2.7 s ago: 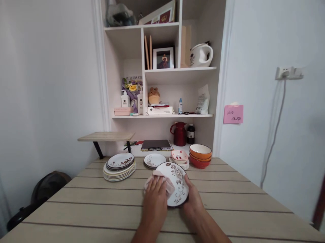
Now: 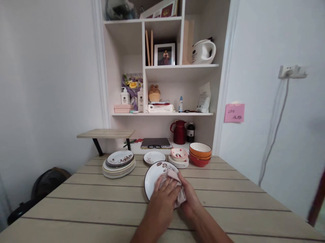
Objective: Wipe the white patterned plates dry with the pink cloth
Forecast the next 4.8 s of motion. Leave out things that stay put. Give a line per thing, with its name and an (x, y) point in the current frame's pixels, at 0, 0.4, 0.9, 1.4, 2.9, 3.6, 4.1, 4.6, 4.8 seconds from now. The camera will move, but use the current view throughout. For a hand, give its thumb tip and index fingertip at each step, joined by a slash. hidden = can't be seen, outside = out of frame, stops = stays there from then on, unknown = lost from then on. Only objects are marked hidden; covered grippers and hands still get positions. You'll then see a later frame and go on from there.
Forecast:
white floral patterned plate: (163, 185) (160, 193) (169, 182) (169, 181) (171, 182) (164, 186) (161, 194) (167, 188) (168, 186)
pink cloth: (173, 187) (158, 176) (161, 183) (176, 188) (154, 178) (165, 185) (160, 182) (156, 178) (162, 181)
left hand: (177, 198)/(183, 186) (159, 184)/(162, 174) (165, 195)/(169, 180) (183, 209)/(189, 192) (163, 187)/(164, 175) (179, 199)/(184, 187) (170, 190)/(175, 180) (163, 187)/(165, 174) (169, 192)/(173, 179)
right hand: (176, 173)/(167, 176) (172, 175)/(161, 175) (174, 178)/(173, 174) (179, 173)/(172, 178) (180, 174)/(173, 175) (175, 176)/(169, 177) (171, 177)/(165, 179) (176, 176)/(168, 176) (178, 174)/(170, 174)

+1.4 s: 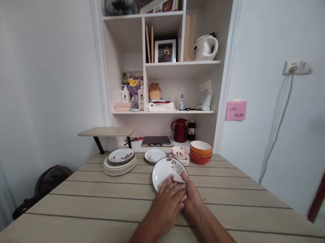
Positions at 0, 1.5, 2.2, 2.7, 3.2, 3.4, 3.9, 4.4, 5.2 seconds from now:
white floral patterned plate: (170, 178) (171, 179) (164, 184) (161, 191) (167, 185) (169, 183) (163, 189) (170, 183) (164, 185)
pink cloth: (176, 185) (155, 176) (166, 182) (161, 179) (157, 175) (162, 178) (155, 171) (156, 175) (170, 187)
left hand: (184, 206)/(189, 189) (164, 184)/(164, 173) (180, 196)/(184, 184) (171, 188)/(176, 177) (164, 184)/(165, 172) (169, 190)/(174, 176) (159, 181)/(161, 168) (158, 183)/(160, 169) (178, 199)/(184, 185)
right hand: (180, 171)/(173, 175) (181, 172)/(174, 172) (176, 174)/(170, 175) (172, 175)/(165, 176) (177, 173)/(169, 174) (179, 172)/(170, 172) (172, 175)/(165, 175) (179, 172)/(173, 172) (176, 173)/(169, 175)

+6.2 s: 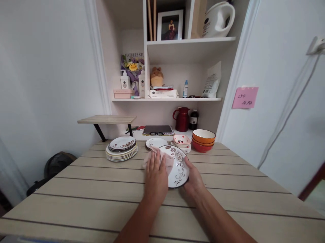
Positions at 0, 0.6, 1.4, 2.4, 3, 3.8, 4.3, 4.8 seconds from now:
white floral patterned plate: (172, 166) (165, 171) (176, 162) (165, 175) (166, 171) (162, 177) (166, 173) (166, 171)
pink cloth: (158, 159) (170, 170) (160, 161) (153, 162) (170, 170) (153, 161) (156, 164) (162, 168)
left hand: (163, 170)/(166, 156) (179, 181)/(184, 169) (165, 168)/(168, 158) (163, 168)/(164, 156) (178, 181)/(182, 167) (154, 164)/(152, 153) (158, 167)/(156, 155) (167, 177)/(170, 163)
right hand: (182, 158)/(175, 156) (177, 159)/(170, 161) (187, 156)/(180, 153) (173, 161)/(166, 162) (178, 159)/(169, 161) (171, 162)/(165, 161) (173, 162)/(170, 160) (176, 161)/(172, 159)

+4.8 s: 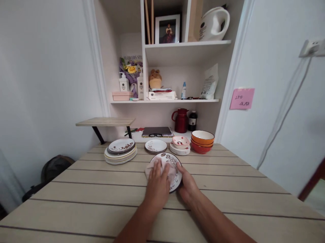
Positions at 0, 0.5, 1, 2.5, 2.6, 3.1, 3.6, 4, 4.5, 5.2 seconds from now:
white floral patterned plate: (166, 173) (165, 172) (163, 175) (164, 177) (166, 175) (163, 175) (164, 175) (161, 178) (162, 179) (162, 176)
pink cloth: (161, 170) (172, 172) (171, 174) (157, 167) (158, 167) (169, 174) (164, 172) (169, 175) (159, 168) (172, 176)
left hand: (166, 179)/(169, 165) (171, 182)/(173, 163) (172, 182)/(175, 178) (156, 173)/(154, 170) (158, 174)/(157, 172) (171, 180)/(171, 173) (166, 179)/(165, 175) (170, 181)/(169, 166) (157, 172)/(154, 168) (172, 183)/(172, 179)
right hand: (175, 163)/(171, 161) (176, 164)/(170, 164) (174, 163)/(165, 166) (173, 165)/(170, 166) (174, 165)/(171, 165) (172, 167)/(170, 165) (173, 166)/(172, 164) (169, 170)/(167, 164) (169, 168)/(167, 165) (170, 168)/(170, 165)

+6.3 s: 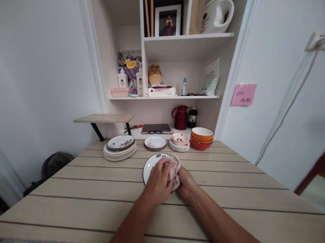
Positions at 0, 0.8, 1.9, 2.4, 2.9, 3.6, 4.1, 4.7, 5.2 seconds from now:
white floral patterned plate: (161, 173) (162, 175) (164, 168) (166, 169) (163, 175) (163, 175) (162, 176) (165, 167) (151, 159)
pink cloth: (173, 171) (157, 165) (134, 163) (148, 161) (141, 164) (146, 164) (146, 175) (153, 177) (140, 172)
left hand: (171, 181)/(175, 165) (154, 166)/(153, 163) (134, 155)/(137, 158) (150, 161)/(139, 152) (140, 157)/(134, 151) (148, 161)/(149, 153) (151, 160)/(149, 160) (154, 160)/(153, 158) (139, 156)/(137, 156)
right hand: (169, 164)/(166, 163) (169, 162)/(167, 162) (176, 158)/(173, 156) (175, 158)/(175, 154) (171, 161)/(168, 156) (171, 161)/(168, 157) (171, 161)/(169, 156) (176, 157)/(175, 153) (155, 155)/(155, 149)

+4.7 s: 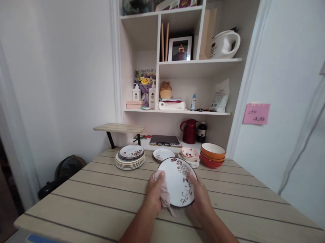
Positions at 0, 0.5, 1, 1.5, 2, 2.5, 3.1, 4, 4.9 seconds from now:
white floral patterned plate: (176, 182) (162, 171) (162, 173) (174, 178) (181, 167) (170, 169) (180, 184) (177, 172) (179, 186)
pink cloth: (164, 190) (151, 184) (151, 183) (160, 183) (172, 177) (161, 181) (164, 183) (168, 185) (164, 185)
left hand: (165, 173)/(164, 171) (151, 167)/(148, 166) (150, 167)/(145, 165) (161, 167)/(158, 166) (173, 164)/(168, 162) (163, 167)/(158, 163) (170, 174)/(164, 168) (169, 172)/(167, 167) (169, 173)/(168, 169)
right hand: (187, 173)/(186, 168) (167, 168)/(166, 162) (166, 165)/(164, 159) (180, 168)/(177, 167) (188, 168)/(185, 167) (179, 173)/(177, 163) (186, 172)/(184, 164) (186, 170)/(188, 165) (184, 173)/(182, 169)

